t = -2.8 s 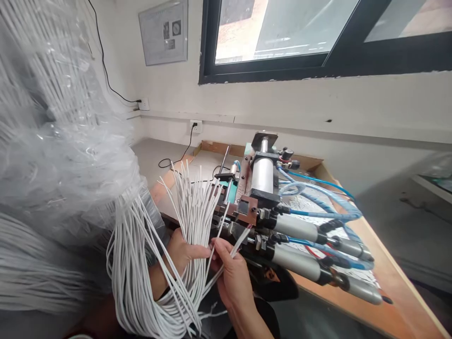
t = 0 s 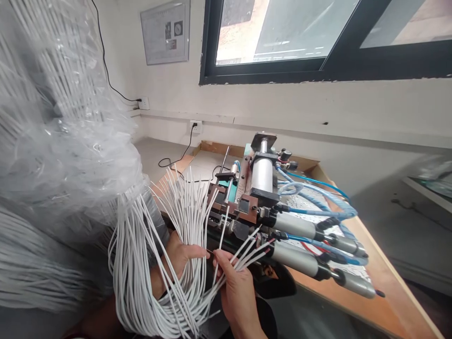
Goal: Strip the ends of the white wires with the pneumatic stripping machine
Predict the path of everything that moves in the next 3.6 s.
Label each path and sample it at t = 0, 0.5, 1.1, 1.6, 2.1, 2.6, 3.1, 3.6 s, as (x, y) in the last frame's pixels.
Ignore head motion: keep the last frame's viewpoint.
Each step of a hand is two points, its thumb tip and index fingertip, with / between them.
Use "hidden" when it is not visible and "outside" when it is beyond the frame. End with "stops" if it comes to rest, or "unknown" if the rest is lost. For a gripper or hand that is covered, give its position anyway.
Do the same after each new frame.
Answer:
bundle of white wires: (192, 247) (192, 248) (192, 238) (193, 236) (194, 248) stops
right hand: (218, 250)/(216, 255) (210, 247)/(205, 246) (220, 236)/(217, 240) (221, 231)/(217, 235) (218, 239)/(213, 239) (218, 244)/(211, 247) (220, 241)/(217, 247) (212, 238)/(210, 241)

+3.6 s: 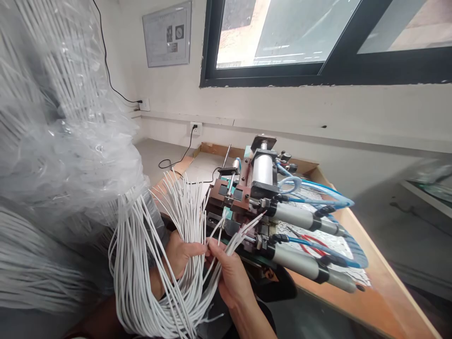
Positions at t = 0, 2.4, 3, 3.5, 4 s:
left hand: (208, 250)/(207, 240) (209, 251)/(205, 242) (209, 256)/(209, 249) (205, 247)/(201, 233) (206, 243)/(203, 232)
right hand: (212, 240)/(209, 243) (218, 240)/(218, 246) (217, 241)/(215, 245) (219, 239)/(215, 242) (202, 277)/(204, 274)

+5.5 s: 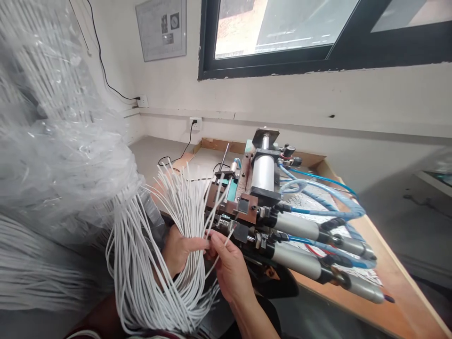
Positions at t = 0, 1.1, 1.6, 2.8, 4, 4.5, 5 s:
bundle of white wires: (192, 242) (189, 252) (188, 251) (188, 243) (194, 246) stops
left hand: (210, 242)/(207, 235) (205, 258)/(203, 248) (203, 254)/(201, 247) (203, 240)/(199, 233) (209, 251)/(206, 242) (206, 246)/(203, 236) (206, 250)/(203, 236)
right hand: (215, 235)/(208, 232) (214, 243)/(206, 244) (215, 247)/(212, 247) (209, 252)/(205, 247) (215, 237)/(212, 238) (218, 235)/(217, 241) (215, 240)/(213, 239)

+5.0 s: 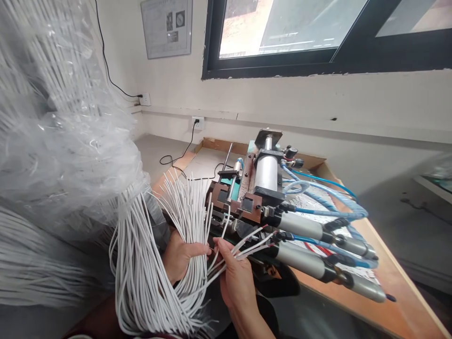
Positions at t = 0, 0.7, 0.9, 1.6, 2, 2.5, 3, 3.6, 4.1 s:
left hand: (210, 249)/(207, 235) (211, 248)/(208, 240) (210, 244)/(208, 234) (212, 249)/(210, 237) (211, 246)/(209, 235) (209, 248)/(208, 242) (208, 244)/(203, 231) (211, 233)/(207, 228) (212, 247)/(212, 237)
right hand: (219, 239)/(216, 238) (217, 238)/(215, 241) (225, 233)/(224, 238) (219, 236)/(217, 241) (222, 233)/(220, 239) (219, 241)/(217, 246) (211, 248)/(207, 247) (224, 241)/(224, 244) (218, 235)/(213, 237)

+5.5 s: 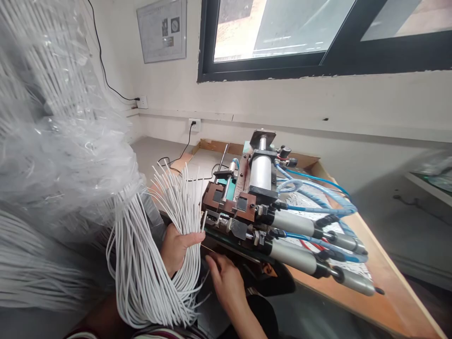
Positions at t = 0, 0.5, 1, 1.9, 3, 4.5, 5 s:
bundle of white wires: (189, 238) (194, 232) (194, 229) (192, 235) (182, 246) (194, 253) (181, 245)
left hand: (205, 236)/(201, 226) (207, 226)/(203, 224) (207, 221)/(203, 214) (208, 229)/(203, 226) (200, 242)/(199, 233) (210, 255)/(208, 239) (198, 248)/(196, 233)
right hand: (205, 262)/(205, 261) (218, 238)/(214, 248) (220, 232)/(218, 239) (215, 240)/(211, 239) (202, 265)/(199, 280) (319, 263)/(323, 277) unknown

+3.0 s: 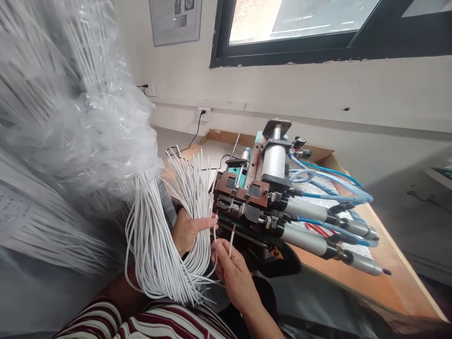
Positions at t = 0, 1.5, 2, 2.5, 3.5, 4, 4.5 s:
bundle of white wires: (199, 224) (211, 231) (198, 223) (208, 227) (215, 217) (206, 221) (202, 223)
red-handled cutters: hidden hidden hidden (285, 266) (267, 232) hidden hidden
left hand: (218, 221)/(215, 213) (226, 233)/(224, 220) (215, 226)/(212, 214) (227, 234)/(228, 223) (232, 223)/(233, 215) (223, 222)/(221, 217) (220, 221)/(215, 214)
right hand: (219, 241)/(215, 255) (329, 247)/(332, 259) unknown

